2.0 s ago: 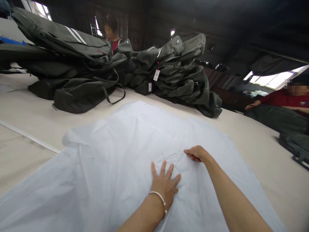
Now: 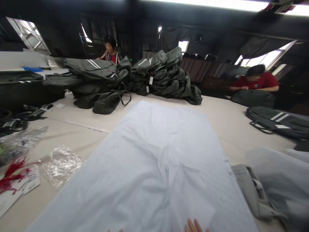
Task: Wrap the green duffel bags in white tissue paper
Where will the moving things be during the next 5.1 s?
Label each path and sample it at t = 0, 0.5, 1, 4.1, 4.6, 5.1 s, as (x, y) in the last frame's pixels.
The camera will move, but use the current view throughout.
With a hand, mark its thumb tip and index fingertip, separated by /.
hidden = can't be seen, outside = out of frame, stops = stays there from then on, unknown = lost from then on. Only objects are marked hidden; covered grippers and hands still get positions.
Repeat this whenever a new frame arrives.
white tissue paper sheet: hidden (149, 191) (143, 209) (154, 169) stops

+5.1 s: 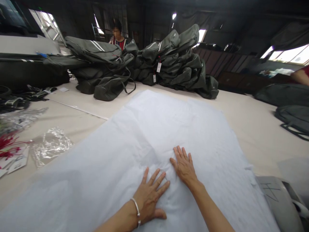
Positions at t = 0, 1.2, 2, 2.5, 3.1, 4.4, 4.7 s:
white tissue paper sheet: (152, 164) (157, 145) (157, 175) (162, 177) (159, 171) (154, 163) (155, 161)
right hand: (171, 159)/(174, 148) (182, 118)/(185, 115) (181, 219)/(181, 194) (185, 228)/(186, 201) (183, 227)/(185, 201) outside outside

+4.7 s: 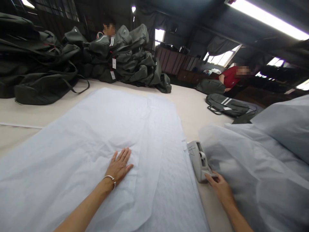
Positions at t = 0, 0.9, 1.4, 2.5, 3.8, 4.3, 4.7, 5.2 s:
white tissue paper sheet: (109, 158) (109, 163) (111, 162) (109, 158) (118, 177) (87, 198) (55, 222) (78, 201)
piece of clear tape: (211, 175) hidden hidden (138, 132) (145, 119) stops
left hand: (130, 162)/(131, 151) (131, 162)/(131, 151) (134, 165)/(132, 151) (133, 164)/(131, 148) outside outside outside outside

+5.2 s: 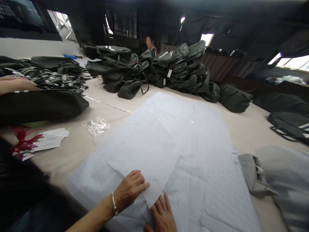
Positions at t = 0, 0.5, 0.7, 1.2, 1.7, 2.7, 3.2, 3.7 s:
white tissue paper sheet: (162, 158) (161, 159) (162, 156) (162, 156) (161, 158) (169, 159) (173, 160) (178, 155)
left hand: (144, 187)/(149, 188) (144, 198)/(146, 198) (144, 199)/(146, 198) (141, 203)/(144, 202) (144, 200)/(149, 200) unknown
right hand: (144, 226)/(146, 202) (155, 229)/(150, 210) (155, 227)/(151, 210) (151, 228)/(150, 205) (146, 230)/(147, 205) (272, 183)/(267, 187) unknown

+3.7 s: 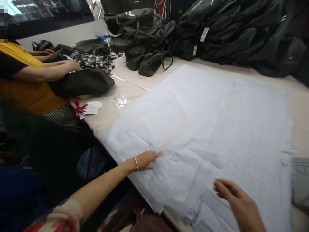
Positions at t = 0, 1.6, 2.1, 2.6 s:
white tissue paper sheet: (191, 135) (176, 140) (187, 136) (188, 136)
left hand: (152, 167)/(163, 152) (150, 163)/(160, 155) (178, 142)/(184, 136) (183, 141)/(188, 132)

